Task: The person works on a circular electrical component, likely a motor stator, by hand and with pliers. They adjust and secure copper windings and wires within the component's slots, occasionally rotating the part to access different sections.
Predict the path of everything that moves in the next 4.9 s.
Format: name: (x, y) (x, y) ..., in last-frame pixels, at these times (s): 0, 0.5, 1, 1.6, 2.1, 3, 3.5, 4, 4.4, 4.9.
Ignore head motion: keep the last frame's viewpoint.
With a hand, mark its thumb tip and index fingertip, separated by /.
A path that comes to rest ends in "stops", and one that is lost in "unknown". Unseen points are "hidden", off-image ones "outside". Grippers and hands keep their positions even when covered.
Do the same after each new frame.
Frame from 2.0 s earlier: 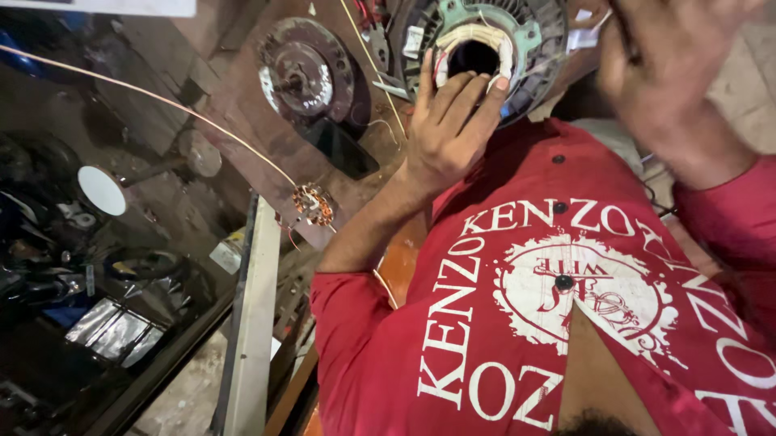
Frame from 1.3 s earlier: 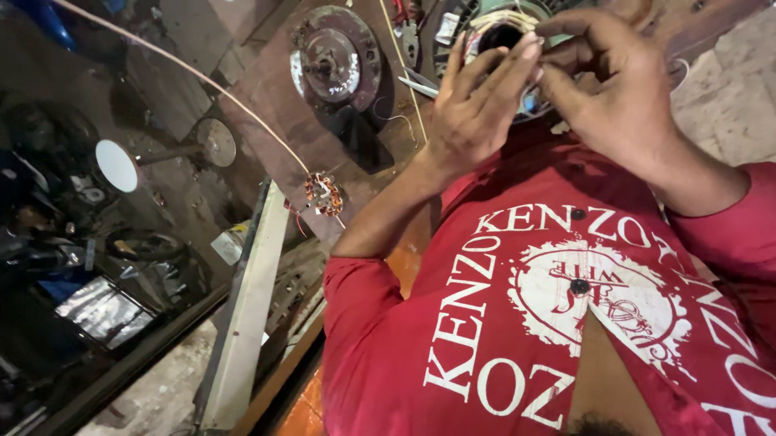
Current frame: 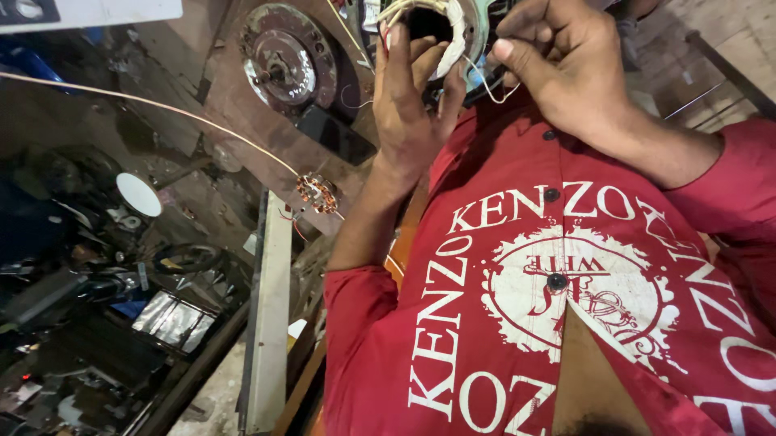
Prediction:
round motor housing with wound stator: (429, 29) (430, 20) (431, 20) (442, 24) (442, 22) (417, 29) (427, 11) (437, 8) (442, 11) (435, 8)
white binding thread: (487, 87) (490, 59) (497, 61) (505, 63) (501, 59) hidden hidden (499, 32) (483, 38) (492, 40)
left hand: (459, 62)/(399, 39) (469, 56)/(421, 12) (466, 54)/(464, 30) (468, 59)/(405, 41) (476, 60)/(415, 27) (474, 44)/(382, 43) (464, 44)/(436, 12) (478, 41)/(449, 0) (475, 42)/(456, 2) (474, 39)/(455, 3)
right hand: (506, 44)/(506, 37) (501, 32)/(500, 21) (498, 38)/(497, 1) (533, 41)/(549, 13) (508, 42)/outside (500, 9)/outside (504, 17)/outside (514, 35)/(516, 15) (493, 55)/(503, 36) (497, 50)/(488, 21)

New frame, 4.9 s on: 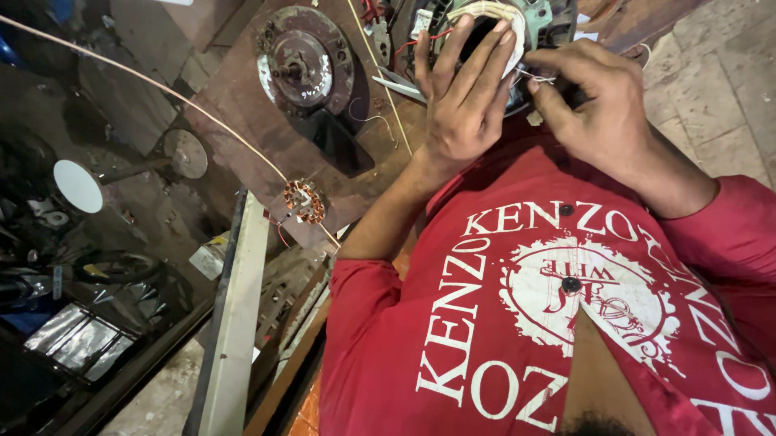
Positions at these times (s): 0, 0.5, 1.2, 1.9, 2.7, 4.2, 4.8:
white binding thread: (533, 76) (538, 63) (537, 65) (528, 60) hidden hidden (519, 71)
left hand: (513, 74)/(510, 37) (511, 74)/(511, 37) (507, 76)/(510, 39) (507, 75)/(509, 40) (507, 75)/(507, 40) (514, 78)/(468, 57) (504, 81)/(505, 63)
right hand: (535, 86)/(534, 60) (555, 63)/(547, 55) (532, 75)/(537, 55) (542, 78)/(540, 57) (526, 86)/(528, 72) (531, 52)/(537, 45) (543, 68)/(543, 58)

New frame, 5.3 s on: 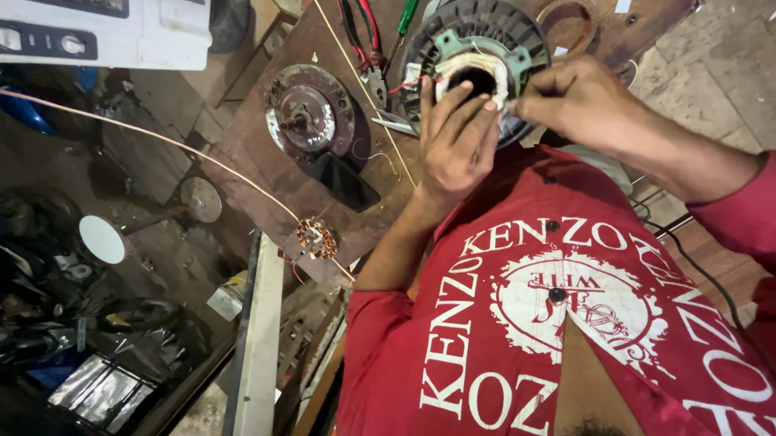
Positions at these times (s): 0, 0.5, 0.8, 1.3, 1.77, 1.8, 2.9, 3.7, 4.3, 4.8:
round motor housing with wound stator: (474, 80) (475, 92) (474, 88) (457, 80) (446, 78) (447, 79) (471, 72) (447, 131) (465, 103) (458, 81)
white binding thread: (509, 104) hidden hidden hidden (478, 118) (478, 119) hidden (474, 144) (490, 125) (485, 118)
left hand: (495, 117)/(490, 104) (501, 121)/(484, 100) (509, 122)/(492, 99) (482, 124)/(472, 106) (468, 108)/(458, 99) (466, 108)/(457, 98) (479, 40)/(466, 22) (471, 172)/(445, 168) (488, 138)/(473, 114) (487, 140)/(471, 129)
right hand: (514, 107)/(527, 121) (518, 113)/(531, 118) (515, 112)/(530, 119) (490, 132)/(489, 126) (483, 124)/(480, 116) (483, 122)/(482, 115) (490, 128)/(490, 131) (485, 138)/(480, 130) (498, 124)/(500, 124) (496, 117)/(495, 110)

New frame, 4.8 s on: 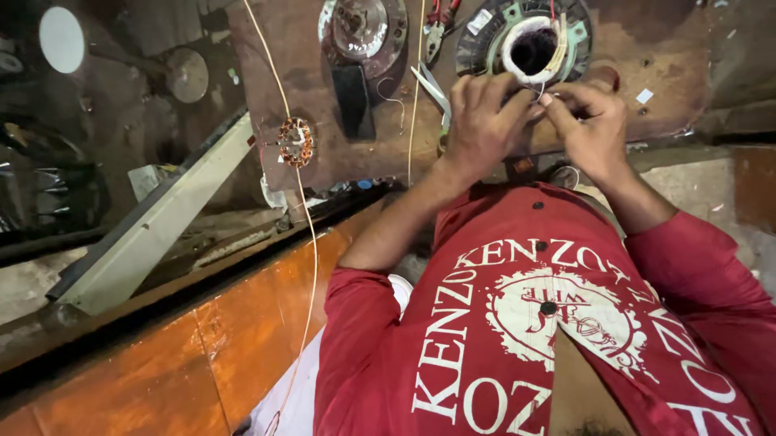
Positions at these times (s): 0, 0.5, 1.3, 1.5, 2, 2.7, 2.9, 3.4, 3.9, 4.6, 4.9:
round motor housing with wound stator: (531, 48) (531, 48) (531, 48) (531, 48) (531, 48) (531, 48) (540, 63) (537, 66) (543, 66) (547, 75) (524, 64)
white binding thread: (541, 93) (522, 96) (515, 91) (521, 93) (532, 100) (535, 108) (538, 99) (533, 110) (537, 105) (540, 109) hidden
left hand: (533, 112)/(527, 92) (516, 110)/(519, 81) (513, 100)/(506, 94) (508, 96)/(503, 89) (519, 110)/(512, 103) (518, 102)/(509, 102) (517, 106)/(507, 107) (525, 109)/(531, 97) (532, 112)/(525, 104) (528, 108)/(517, 95) (445, 137)/(426, 124)
right hand: (547, 100)/(549, 96) (529, 109)/(531, 98) (520, 105)/(533, 94) (541, 92)/(546, 91) (546, 110)/(553, 104) (557, 114)/(565, 115) (564, 110)/(569, 112) (536, 121)/(544, 120) (547, 118)/(557, 121) (568, 112)/(579, 95) (488, 207)/(484, 186)

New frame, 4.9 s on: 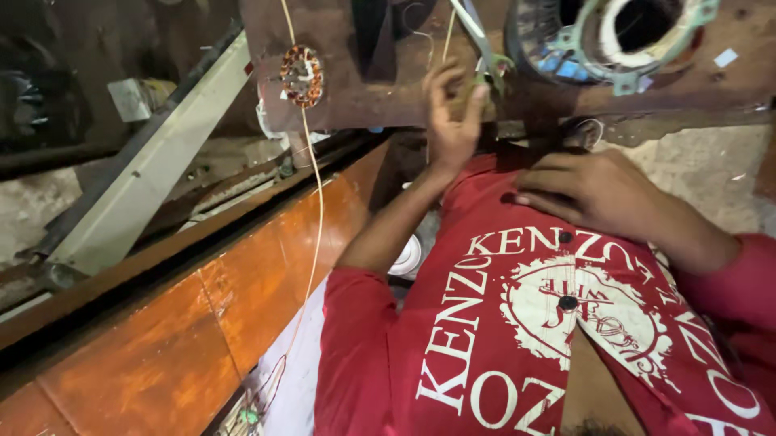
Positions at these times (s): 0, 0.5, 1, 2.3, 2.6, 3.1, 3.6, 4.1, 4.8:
round motor housing with wound stator: (633, 24) (633, 24) (633, 24) (633, 24) (633, 24) (633, 24) (633, 24) outside outside
green-handled scissors: (485, 51) (486, 54) (610, 129) (553, 109) (542, 103) (671, 113) (750, 8) outside outside
left hand: (486, 97)/(464, 78) (441, 143)/(433, 137) (595, 117)/(554, 78) (533, 85)/(526, 96) (526, 84)/(517, 96) (450, 73)/(450, 82) (465, 23)/(452, 6) (637, 16)/outside (658, 6)/outside
right hand: (529, 190)/(527, 165) (474, 85)/(490, 37) (612, 223)/(576, 138) (637, 111)/(543, 143) (612, 110)/(547, 151) (644, 165)/(642, 104) (736, 57)/(753, 30) (697, 16)/outside (708, 19)/outside

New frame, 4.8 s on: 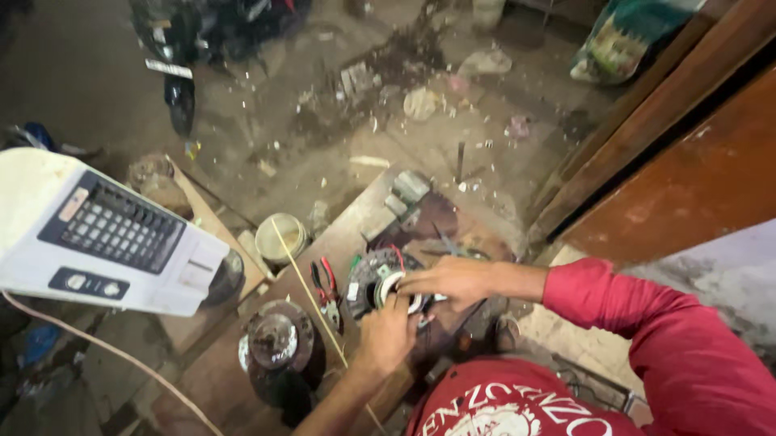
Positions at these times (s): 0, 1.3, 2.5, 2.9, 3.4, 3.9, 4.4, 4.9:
round motor housing with wound stator: (390, 288) (398, 294) (381, 304) (379, 309) (384, 319) (376, 310) (374, 321) (357, 323)
left hand: (418, 318)/(405, 294) (415, 325)/(405, 308) (401, 327)/(393, 316) (406, 334)/(399, 323) (429, 337)/(410, 324) (401, 339)/(390, 321) (402, 338)/(391, 326) (364, 354)/(363, 336)
right hand: (435, 316)/(402, 291) (449, 309)/(413, 279) (432, 324)/(417, 306) (450, 310)/(419, 306) (425, 307)/(392, 294) (427, 317)/(400, 308) (428, 324)/(400, 318) (386, 305)/(382, 285)

